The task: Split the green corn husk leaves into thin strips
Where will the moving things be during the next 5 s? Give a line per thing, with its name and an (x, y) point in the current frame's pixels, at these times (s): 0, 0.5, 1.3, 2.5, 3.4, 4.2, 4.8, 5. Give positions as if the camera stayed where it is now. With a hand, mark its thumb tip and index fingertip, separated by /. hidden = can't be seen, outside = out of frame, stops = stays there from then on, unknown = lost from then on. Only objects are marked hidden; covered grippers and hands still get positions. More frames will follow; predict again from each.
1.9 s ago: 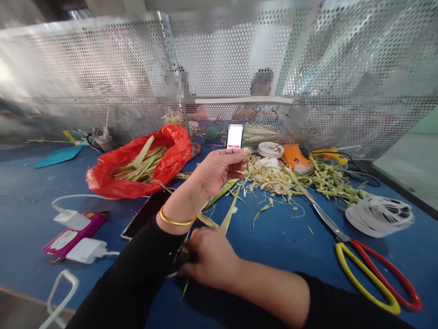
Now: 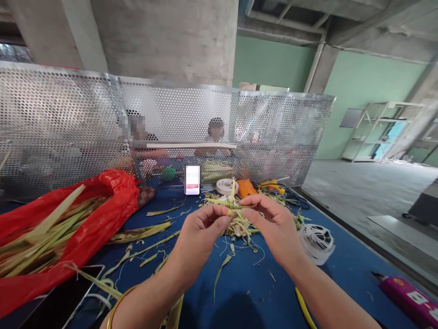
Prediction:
knotted green corn husk strips: (232, 207) (238, 214) (238, 219) (232, 216) (233, 216) (235, 221) (237, 225) (238, 227)
left hand: (234, 216)/(233, 217) (242, 224)/(241, 226) (228, 216)/(229, 219) (233, 216)/(230, 213) (233, 219)/(229, 215) (235, 222)/(233, 215) (241, 232)/(239, 222) (242, 234)/(240, 223)
right hand: (245, 206)/(242, 206) (241, 209)/(240, 213) (241, 212)/(242, 220) (229, 220)/(232, 219) (239, 215)/(238, 217) (240, 219)/(240, 222) (240, 227)/(242, 231) (240, 228)/(243, 232)

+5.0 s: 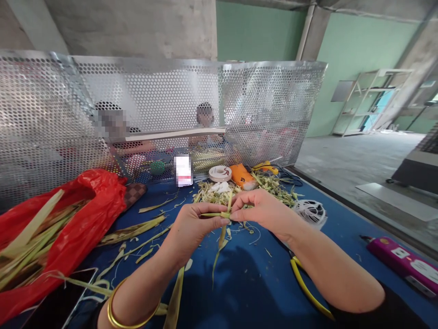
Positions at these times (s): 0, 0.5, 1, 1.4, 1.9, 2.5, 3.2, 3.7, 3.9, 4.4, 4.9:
knotted green corn husk strips: (227, 215) (225, 214) (215, 209) (220, 208) (221, 207) (222, 207) (220, 208) (220, 208) (218, 207) (221, 207) (222, 208)
left hand: (232, 221)/(230, 210) (227, 214)/(227, 210) (219, 207)/(218, 205) (224, 212)/(224, 212) (226, 217)/(226, 207) (226, 211)/(226, 211) (224, 214)/(225, 217) (224, 209)/(222, 213) (223, 208)/(221, 212) (226, 209)/(223, 206) (225, 213)/(222, 211)
right hand: (230, 215)/(233, 219) (227, 216)/(232, 220) (219, 217)/(214, 224) (221, 207)/(224, 213) (224, 202)/(231, 208) (224, 202)/(229, 190) (223, 204)/(228, 192) (223, 201)/(226, 197) (220, 203)/(226, 210) (223, 200)/(235, 210) (222, 203)/(235, 212)

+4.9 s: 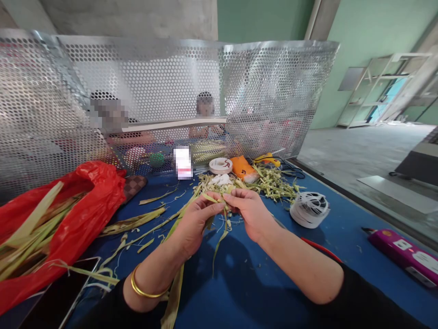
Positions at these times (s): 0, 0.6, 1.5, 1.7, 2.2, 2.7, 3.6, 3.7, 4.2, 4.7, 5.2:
knotted green corn husk strips: (222, 200) (220, 201) (221, 201) (220, 201) (212, 202) (214, 201) (220, 200) (220, 200) (221, 207) (211, 203) (211, 199)
left hand: (225, 205)/(222, 203) (226, 203)/(226, 204) (226, 203)/(227, 208) (223, 204)/(225, 209) (216, 197)/(215, 202) (219, 197)/(217, 196) (225, 201)/(223, 205) (222, 200)/(222, 203) (225, 206)/(222, 208) (215, 198)/(216, 201) (215, 196)/(215, 196)
right hand: (222, 195)/(235, 205) (223, 196)/(232, 205) (222, 198)/(228, 204) (223, 197)/(227, 204) (239, 219)/(236, 222) (236, 199)/(237, 200) (234, 201)/(239, 208) (234, 199)/(238, 207) (233, 202)/(230, 205) (232, 197)/(235, 202) (238, 193)/(240, 200)

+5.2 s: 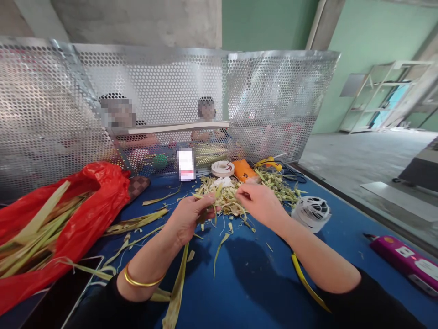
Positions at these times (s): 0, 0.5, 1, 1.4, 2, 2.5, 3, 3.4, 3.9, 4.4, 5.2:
knotted green corn husk strips: (214, 201) (222, 207) (222, 210) (218, 207) (225, 216) (228, 211) (216, 202) (216, 202) (226, 214) (229, 209) (208, 203)
left hand: (218, 198)/(218, 198) (226, 208)/(225, 208) (226, 206)/(227, 207) (223, 203)/(220, 204) (235, 219)/(232, 223) (238, 216)/(235, 208) (218, 200)/(217, 198) (222, 207)/(221, 203) (231, 220)/(232, 212) (233, 214)/(234, 214) (218, 199)/(216, 202)
right hand: (240, 196)/(242, 202) (228, 203)/(231, 210) (232, 200)/(237, 208) (233, 202)/(236, 207) (226, 207)/(229, 208) (225, 209)/(231, 218) (217, 205)/(224, 214) (225, 202)/(224, 209) (231, 201)/(232, 209) (226, 206)/(230, 211) (216, 216)/(217, 228)

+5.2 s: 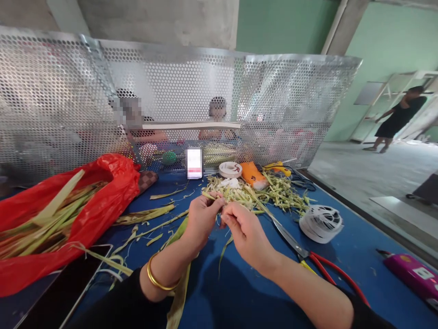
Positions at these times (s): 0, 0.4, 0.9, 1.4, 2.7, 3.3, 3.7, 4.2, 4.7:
knotted green corn husk strips: (218, 202) (231, 212) (235, 217) (244, 224) (235, 213) (240, 217) (216, 197) (229, 208) (237, 217)
left hand: (227, 199)/(225, 201) (239, 220)/(241, 224) (247, 230)/(249, 225) (243, 229)/(256, 228) (237, 226)/(239, 221) (243, 224)/(246, 224) (226, 196)/(221, 195) (234, 223)/(240, 224) (239, 222)/(247, 218)
right hand: (226, 215)/(226, 227) (241, 197)/(239, 204) (243, 196)/(241, 200) (235, 212)/(240, 219) (240, 199)/(243, 207) (234, 210)/(239, 217) (232, 209)/(238, 217) (237, 203)/(235, 207) (237, 205)/(241, 213)

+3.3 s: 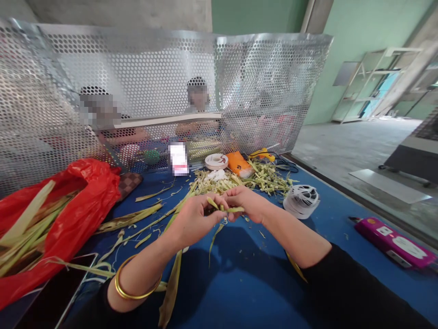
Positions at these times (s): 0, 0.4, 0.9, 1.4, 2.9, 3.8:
knotted green corn husk strips: (223, 208) (198, 192) (212, 201) (221, 209) (221, 234) (224, 235)
left hand: (225, 214)/(228, 214) (207, 190)/(204, 189) (218, 214)/(224, 214) (222, 213)/(230, 208) (225, 220)/(227, 224) (227, 221)/(227, 227)
right hand: (218, 202)/(223, 208) (215, 202)/(221, 208) (220, 195)/(218, 199) (221, 197)/(225, 204) (235, 224)/(230, 224) (229, 234)/(233, 243)

